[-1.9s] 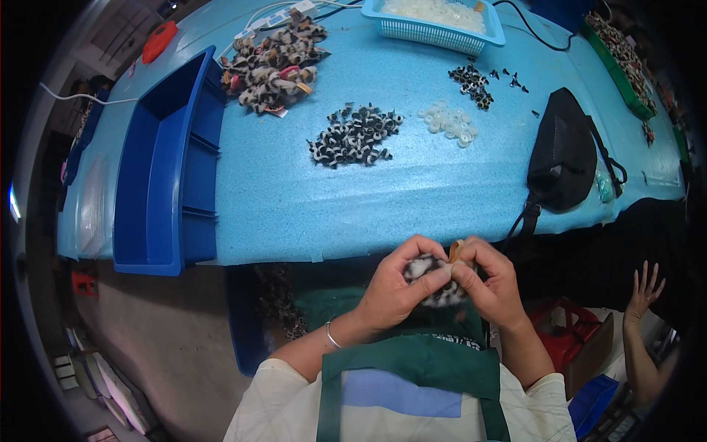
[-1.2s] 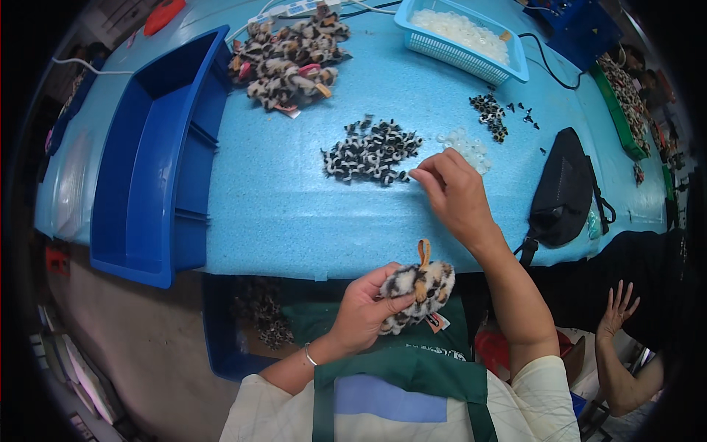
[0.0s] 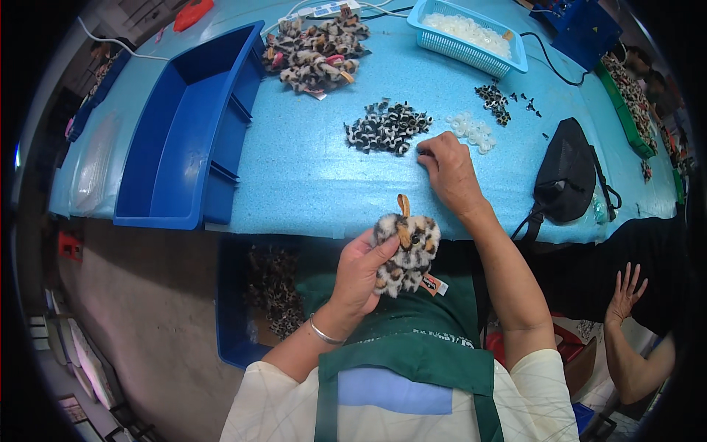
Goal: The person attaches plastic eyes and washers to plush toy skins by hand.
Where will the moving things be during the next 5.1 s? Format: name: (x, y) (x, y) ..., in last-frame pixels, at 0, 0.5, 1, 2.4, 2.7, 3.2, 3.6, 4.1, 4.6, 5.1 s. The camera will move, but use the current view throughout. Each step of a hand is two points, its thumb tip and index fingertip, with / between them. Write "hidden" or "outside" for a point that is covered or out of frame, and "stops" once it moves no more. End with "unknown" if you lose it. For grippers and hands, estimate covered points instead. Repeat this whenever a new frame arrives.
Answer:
leopard-print plush toy skin: (405, 252) (414, 250) (442, 256) (460, 259) (458, 251) (457, 252) (456, 243) (457, 258) (458, 271) (438, 272)
translucent plastic washer: hidden hidden hidden hidden hidden (495, 146) (477, 189) (459, 242) (458, 254) hidden
left hand: (395, 233)/(406, 225) (410, 231)/(420, 222) (430, 262)/(438, 247) (439, 255)/(462, 242) (437, 246)/(461, 233) (432, 266)/(448, 243) (436, 255)/(449, 239) (437, 260)/(451, 248) (431, 266)/(450, 258) (431, 264)/(437, 260)
right hand: (424, 156)/(425, 147) (444, 252)/(444, 240) (454, 265)/(458, 247) (467, 269)/(470, 257) (467, 261)/(469, 251) (499, 154)/(497, 142) (480, 193)/(479, 181) (471, 247)/(464, 240) (466, 284)/(464, 252) (445, 265)/(452, 249)

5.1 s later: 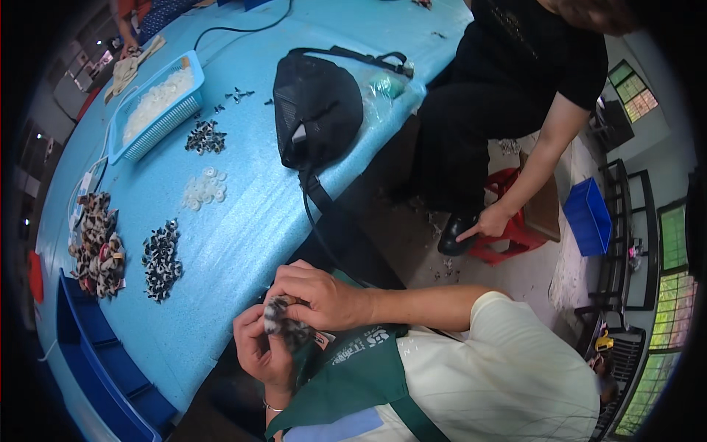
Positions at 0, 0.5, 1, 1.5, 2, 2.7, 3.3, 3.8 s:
leopard-print plush toy skin: (286, 323) (283, 322) (288, 319) (287, 322) (292, 310) (290, 353) (300, 315) (278, 320)
black plastic toy eye: hidden hidden hidden hidden hidden hidden (291, 304) (271, 318)
left hand: (279, 320)/(276, 316) (272, 317)/(274, 319) (274, 318)/(276, 318) (278, 315)/(278, 318) (277, 313)/(270, 300) (286, 362)/(274, 337) (276, 323)/(273, 295) (277, 332)/(274, 303)
right hand: (285, 312)/(273, 301) (282, 309)/(274, 303) (292, 304)/(274, 301) (288, 304)/(277, 303) (291, 280)/(285, 277) (347, 234)/(350, 229) (300, 288)/(291, 282) (301, 332)/(290, 321)

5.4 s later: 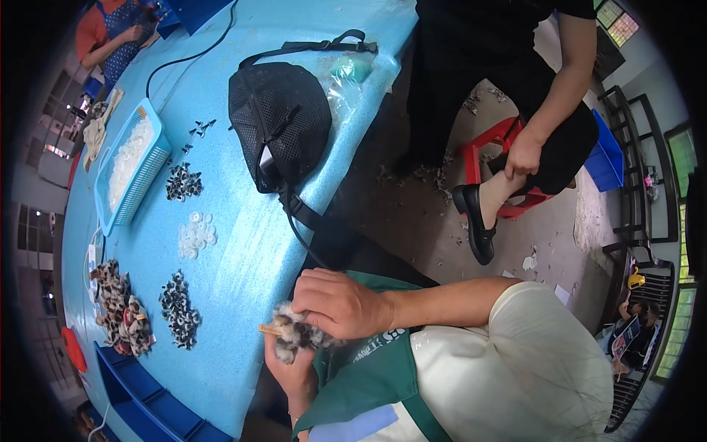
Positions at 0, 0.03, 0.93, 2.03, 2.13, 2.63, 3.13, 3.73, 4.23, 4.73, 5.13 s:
leopard-print plush toy skin: (294, 330) (293, 332) (309, 328) (278, 325) (286, 315) (295, 307) (309, 312) (296, 332) (300, 337) (300, 324) (310, 337)
black plastic toy eye: hidden hidden hidden hidden hidden (302, 304) (316, 301) hidden hidden hidden hidden
left hand: (284, 344)/(280, 312) (290, 341)/(280, 313) (328, 333)/(307, 319) (263, 330)/(253, 314) (266, 323)/(256, 304) (283, 307)/(283, 292) (301, 303)/(297, 292) (302, 327)/(285, 319) (298, 341)/(285, 328) (297, 325)/(288, 318) (312, 333)/(302, 326)
right hand: (301, 316)/(302, 307) (301, 318)/(302, 310) (302, 301)/(298, 304) (231, 271)/(228, 266) (256, 272)/(246, 265) (309, 304)/(299, 296) (320, 301)/(313, 292) (310, 321)/(293, 309) (314, 323)/(301, 317) (311, 311)/(303, 305) (318, 313)/(310, 312)

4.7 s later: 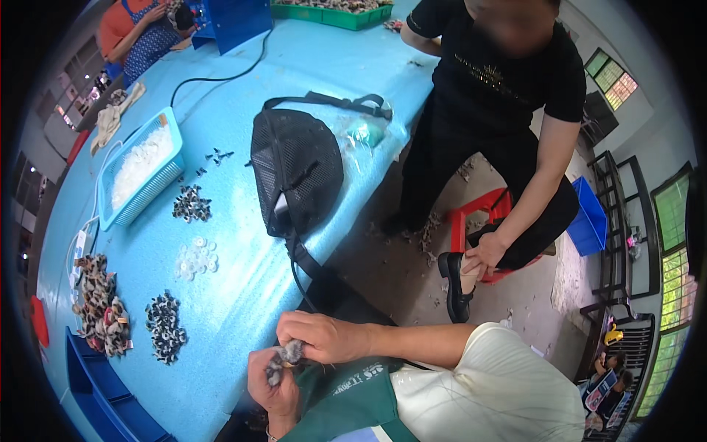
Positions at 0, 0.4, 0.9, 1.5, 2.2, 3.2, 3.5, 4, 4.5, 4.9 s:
leopard-print plush toy skin: (285, 359) (293, 373) (303, 354) (286, 341) (278, 358) (305, 359) (308, 352) (306, 349) (303, 353) (302, 355)
left hand: (281, 360)/(274, 352) (295, 369)/(287, 362) (308, 353)/(294, 338) (297, 347)/(281, 328) (281, 353)/(275, 348) (308, 354)/(289, 352) (305, 347)/(291, 344) (296, 348)/(292, 343) (295, 347)/(289, 343) (293, 352)/(288, 347)
right hand: (298, 349)/(292, 342) (305, 351)/(297, 349) (309, 348)/(303, 335) (238, 244)/(232, 235) (263, 335)/(259, 329) (305, 354)/(294, 341) (303, 343)/(297, 334) (302, 339)/(291, 329) (296, 340)/(293, 331) (298, 344)/(290, 333)

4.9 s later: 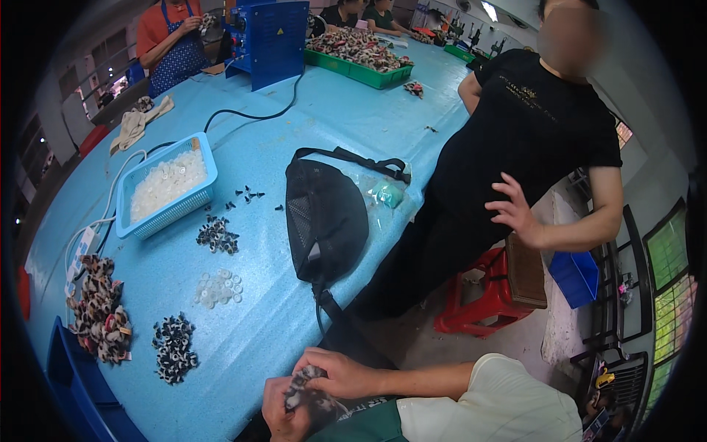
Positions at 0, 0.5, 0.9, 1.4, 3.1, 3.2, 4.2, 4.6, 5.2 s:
leopard-print plush toy skin: (309, 392) (320, 395) (324, 398) (322, 393) (312, 398) (311, 398) (320, 403) outside hidden
leopard-print plush toy skin with pink lining: (115, 325) (115, 325) (115, 325) (115, 325) (115, 325) (115, 325) (115, 325) (115, 325) (121, 308)
left hand: (299, 389)/(297, 384) (309, 394)/(307, 387) (311, 392)/(308, 386) (310, 392)/(299, 377) (281, 384)/(296, 373) (281, 384)/(296, 373) (306, 405)/(308, 386) outside outside
right hand: (307, 382)/(300, 372) (316, 385)/(307, 375) (318, 383)/(309, 376) (324, 370)/(324, 372) (316, 389)/(311, 379) (315, 387)/(309, 379) (306, 404)/(283, 366) (270, 418)/(251, 420) (129, 303)/(123, 300)

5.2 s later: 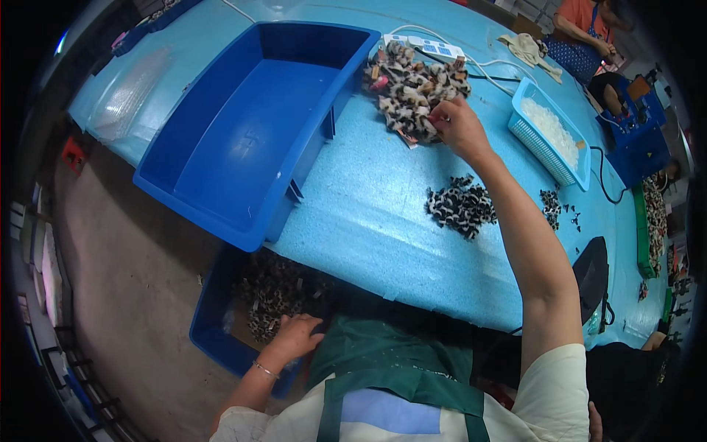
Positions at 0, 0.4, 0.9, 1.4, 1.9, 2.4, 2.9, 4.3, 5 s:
leopard-print plush toy skin with pink lining: (433, 115) (424, 206) (459, 314) (439, 309) (450, 357) (453, 351) (452, 339) (440, 330) (442, 327)
black plastic toy eye: hidden hidden hidden hidden hidden hidden hidden (466, 248) (484, 236)
left hand: (324, 337)/(319, 322) (425, 271)/(400, 216) (450, 330)/(453, 298) (438, 306)/(432, 292) (434, 354)/(455, 339) (450, 364)/(458, 341) (453, 322)/(456, 317) (439, 309)/(444, 307) (438, 302)/(447, 299)
right hand: (436, 121)/(435, 113) (450, 220)/(451, 208) (467, 315)/(465, 306) (441, 329)/(448, 329) (463, 333)/(452, 334) (469, 336)/(475, 336) (486, 249)/(488, 239) (480, 251)/(479, 239) (487, 240)/(489, 232)

